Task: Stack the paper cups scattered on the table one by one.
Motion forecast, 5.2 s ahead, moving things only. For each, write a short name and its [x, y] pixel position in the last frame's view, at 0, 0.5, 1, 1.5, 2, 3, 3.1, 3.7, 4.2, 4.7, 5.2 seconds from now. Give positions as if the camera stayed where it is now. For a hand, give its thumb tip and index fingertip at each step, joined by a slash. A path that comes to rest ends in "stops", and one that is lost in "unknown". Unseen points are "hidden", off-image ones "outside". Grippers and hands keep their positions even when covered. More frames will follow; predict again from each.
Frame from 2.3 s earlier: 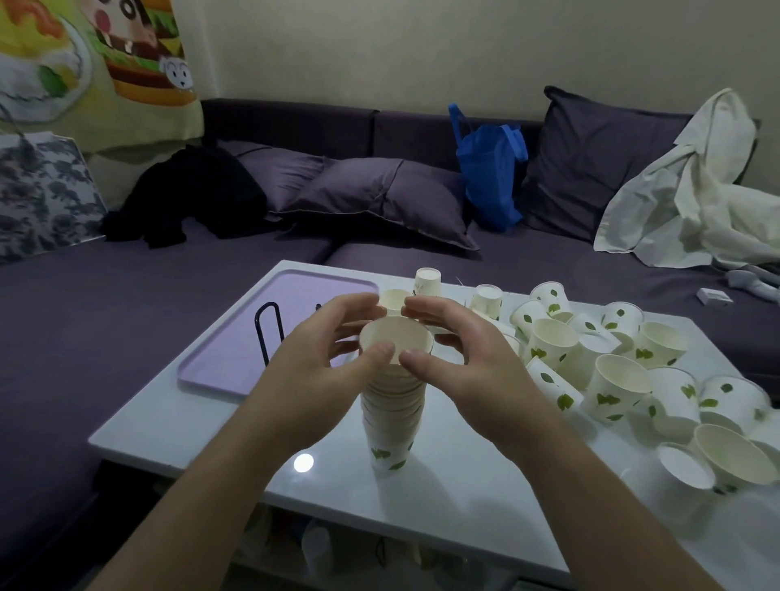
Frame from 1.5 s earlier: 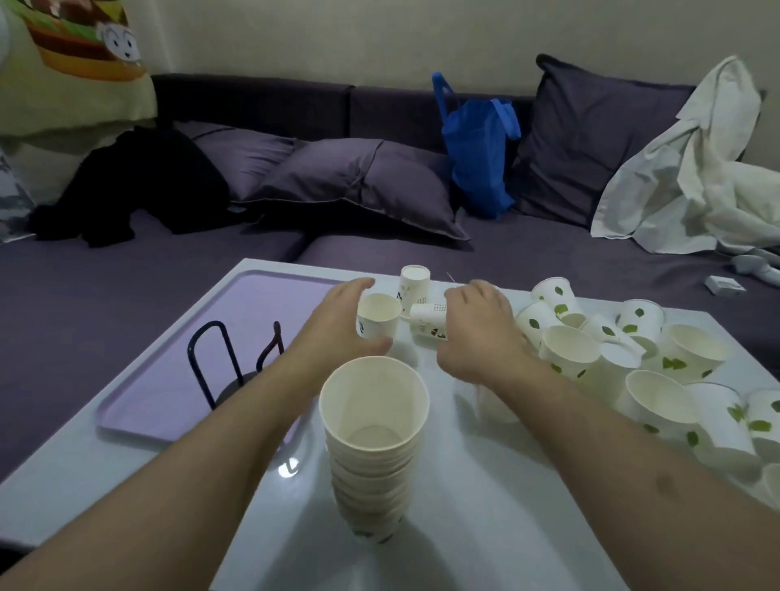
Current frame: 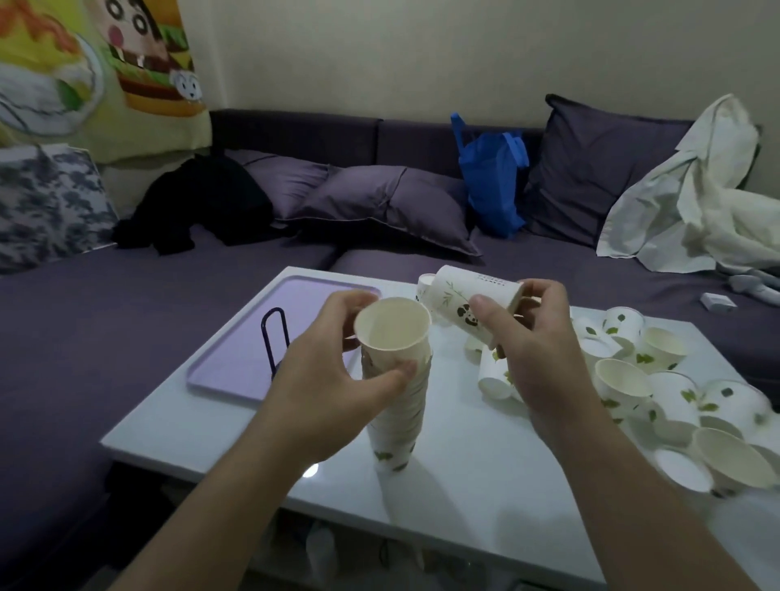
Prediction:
panda-print paper cup: [473, 302] [429, 313] [407, 341] [423, 344] [423, 344] [423, 344] [423, 344] [423, 344] hidden hidden hidden
panda-print paper cup: [425, 286] [425, 286] [425, 286] [425, 286] [430, 292] [384, 226] [384, 217] [419, 280] [430, 308] [424, 292] [428, 303]
leaf-print paper cup: [491, 305] [491, 305] [491, 305] [491, 305] [492, 286] [496, 249] [495, 242] [498, 232] [481, 241] [469, 237] [478, 237]
left hand: [416, 372]/[386, 306] [427, 377]/[393, 313] [420, 374]/[408, 317] [376, 315]/[392, 311] [425, 292]/[431, 262] [379, 229]/[380, 224] [370, 225]/[376, 220] [426, 317]/[409, 263] [438, 344]/[424, 290] [450, 319]/[435, 254] [458, 332]/[438, 264]
right hand: [478, 295]/[505, 289] [419, 316]/[432, 264] [410, 341]/[398, 301] [498, 325]/[488, 319] [486, 301]/[486, 288] [495, 266]/[499, 256] [504, 260]/[495, 254] [503, 259]/[497, 238] [472, 276]/[478, 246] [463, 280]/[469, 243] [460, 285]/[473, 247]

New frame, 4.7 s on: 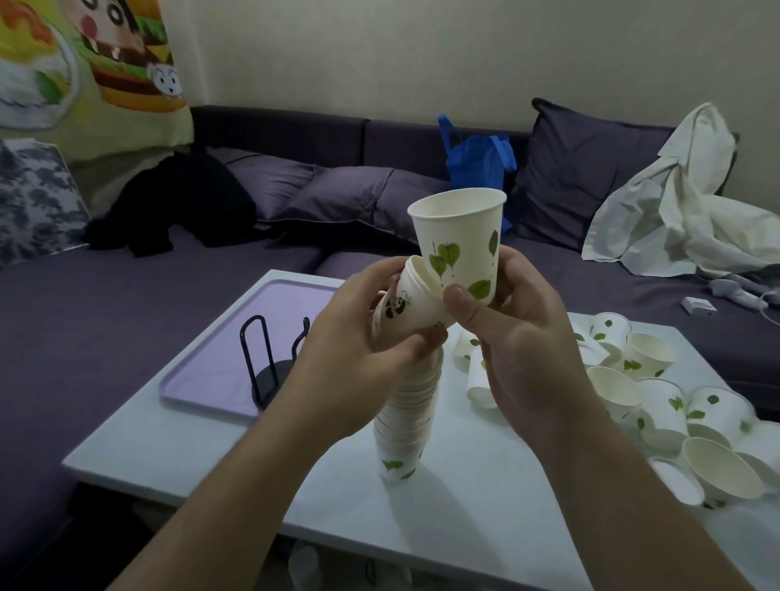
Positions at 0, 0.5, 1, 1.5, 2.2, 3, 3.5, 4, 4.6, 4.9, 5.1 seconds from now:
leaf-print paper cup: [459, 246] [470, 247] [419, 317] [407, 343] [405, 339] [405, 339] [405, 339] [405, 339] [405, 339] [405, 339] hidden
leaf-print paper cup: [540, 402] [540, 402] [540, 402] [540, 402] [524, 394] [508, 434] [480, 470] [481, 474] [522, 471] [494, 360] [401, 275]
leaf-print paper cup: [480, 380] [480, 380] [480, 380] [480, 380] [480, 380] [480, 380] [480, 380] [490, 380] [522, 385] [554, 364] [559, 354]
left hand: [440, 334]/[423, 264] [448, 347]/[427, 275] [423, 366]/[396, 277] [400, 332]/[400, 298] [512, 445]/[521, 430] [562, 430]/[498, 418] [515, 460]/[469, 440] [520, 468]/[473, 447] [578, 488]/[519, 415] [565, 400]/[504, 329] [454, 299]/[408, 249]
right hand: [453, 293]/[460, 252] [450, 298]/[463, 256] [422, 341]/[419, 293] [421, 333]/[413, 302] [536, 427]/[535, 388] [532, 457]/[514, 436] [491, 393]/[485, 352] [482, 407]/[476, 398] [526, 428]/[584, 422] [534, 387]/[555, 351] [534, 380]/[545, 341]

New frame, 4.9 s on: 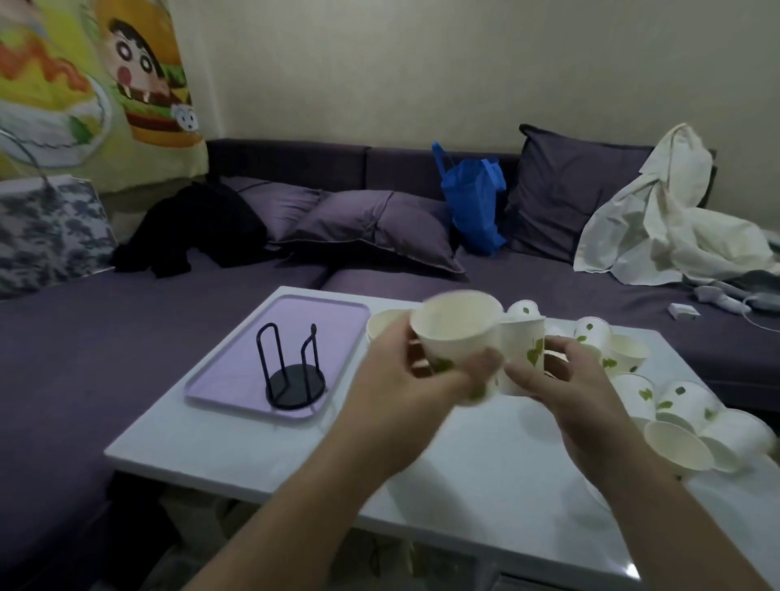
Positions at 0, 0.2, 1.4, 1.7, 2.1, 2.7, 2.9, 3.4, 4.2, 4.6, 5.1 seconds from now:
leaf-print paper cup: [458, 341] [386, 277] hidden hidden hidden hidden hidden hidden hidden hidden hidden
leaf-print paper cup: [520, 353] [524, 344] [398, 324] [401, 331] [397, 326] [397, 326] [397, 326] [397, 326] [397, 326] [397, 326] hidden
plain white paper cup: [612, 461] [612, 461] [612, 461] [612, 461] [612, 461] [635, 487] [619, 478] [562, 475] [508, 368] [375, 277] [388, 304]
panda-print paper cup: [676, 450] [676, 450] [676, 450] [676, 450] [676, 450] [676, 450] [676, 450] [631, 427] [544, 383] [500, 346] [498, 341]
left hand: [502, 363]/[464, 317] [421, 293]/[390, 258] [411, 361]/[387, 305] [418, 369]/[377, 298] [511, 429]/[523, 388] [543, 482]/[554, 463] [544, 489]/[553, 470] [563, 487]/[530, 443] [516, 382]/[478, 335] [374, 267]/[362, 254] [420, 313]/[401, 276]
right hand: [500, 370]/[522, 343] [502, 365]/[511, 334] [395, 322]/[412, 279] [414, 328]/[426, 290] [572, 411]/[571, 400] [634, 468]/[644, 462] [633, 472]/[627, 467] [641, 440]/[644, 431] [550, 344]/[578, 394] [535, 314]/[503, 330] [529, 314]/[499, 321]

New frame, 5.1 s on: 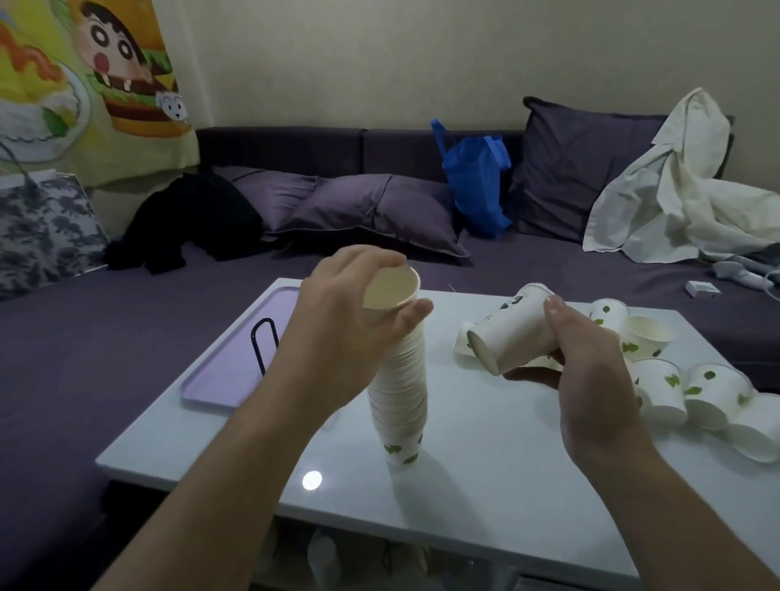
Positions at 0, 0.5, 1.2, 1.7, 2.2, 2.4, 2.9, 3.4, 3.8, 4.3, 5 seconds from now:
plain white paper cup: [390, 296] [406, 324] hidden hidden hidden hidden hidden hidden hidden hidden hidden
panda-print paper cup: [514, 330] [478, 262] [405, 312] [405, 312] [405, 312] [405, 312] [405, 312] hidden hidden hidden hidden
leaf-print paper cup: [466, 340] [466, 340] [466, 340] [462, 338] [454, 288] [443, 227] [384, 233] [404, 293] [404, 304] [404, 305] hidden
leaf-print paper cup: [604, 381] [604, 381] [604, 381] [604, 381] [604, 381] [603, 382] [600, 383] [597, 384] [548, 302] [418, 248] hidden
left hand: [427, 304]/[403, 262] [442, 339]/[390, 272] [360, 320]/[365, 291] [376, 336]/[390, 339] [382, 318]/[384, 309] [370, 251]/[362, 226] [410, 258]/[367, 186] [437, 313]/[403, 262] [434, 321]/[401, 276] [424, 331]/[379, 252] [443, 335]/[460, 271]
right hand: [552, 300]/[516, 309] [517, 246]/[506, 257] [498, 317]/[485, 285] [471, 366]/[471, 313] [438, 309]/[454, 282] [426, 249]/[448, 201] [488, 270]/[479, 222] [608, 408]/[604, 409] [570, 297]/[571, 303] [426, 246]/[434, 243] [517, 342]/[504, 316]

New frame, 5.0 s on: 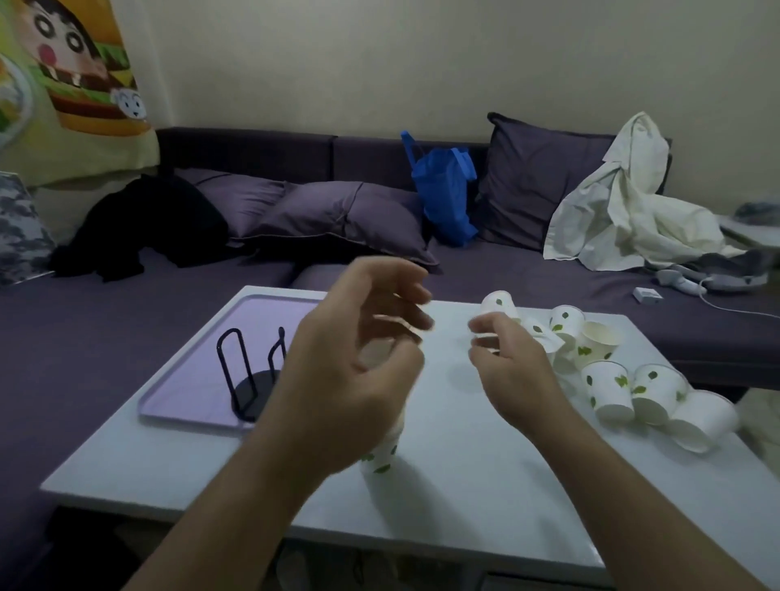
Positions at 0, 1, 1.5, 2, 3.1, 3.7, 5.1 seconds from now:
leaf-print paper cup: hidden [502, 427] [502, 436] [527, 345] [373, 304] hidden hidden
leaf-print paper cup: [608, 390] [608, 390] [590, 381] [565, 370] [415, 219] [366, 306] [372, 301]
leaf-print paper cup: [657, 392] [657, 392] [657, 392] [657, 392] [657, 392] [657, 392] [638, 396]
left hand: [410, 346]/[425, 285] [531, 423]/[495, 399] [531, 435]/[493, 406] [580, 348]/[519, 292] [408, 333]/[361, 272] [386, 344]/[362, 277] [532, 432]/[544, 413]
right hand: [481, 348]/[469, 324] [521, 397]/[519, 404] [603, 407]/[606, 375] [541, 404]/[555, 347] [385, 284]/[434, 185] [369, 312]/[361, 254] [621, 406]/[642, 364]

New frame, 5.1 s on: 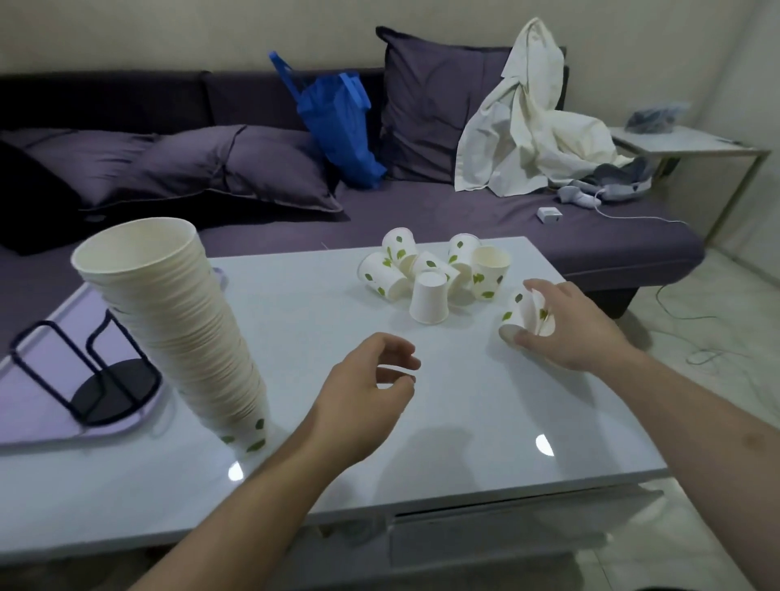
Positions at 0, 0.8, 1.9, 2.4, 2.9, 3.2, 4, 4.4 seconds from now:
leaf-print paper cup: [524, 316] [162, 290] outside hidden hidden hidden hidden hidden
plain white paper cup: hidden [359, 293] [111, 113] [119, 252] [140, 242] stops
plain white paper cup: [429, 296] [429, 296] [429, 296] [429, 296] [423, 295] [420, 295] [366, 355] [368, 366]
leaf-print paper cup: [436, 269] [436, 269] [436, 269] [436, 269] [436, 269] [436, 269] [436, 269] [412, 268]
left hand: [404, 375]/[415, 352] [299, 296]/[302, 271] [162, 281]/[103, 216] [153, 281]/[98, 219] [296, 337]/[285, 261] [363, 380]/[362, 350] [384, 363]/[356, 335] [383, 370]/[347, 341]
right hand: [505, 329]/[527, 282] [347, 250]/[317, 169] [121, 67]/[114, 68] [104, 253]/[97, 180] [364, 302]/[361, 275] [421, 304]/[433, 261] [398, 308]/[393, 321] [416, 281]/[414, 238]

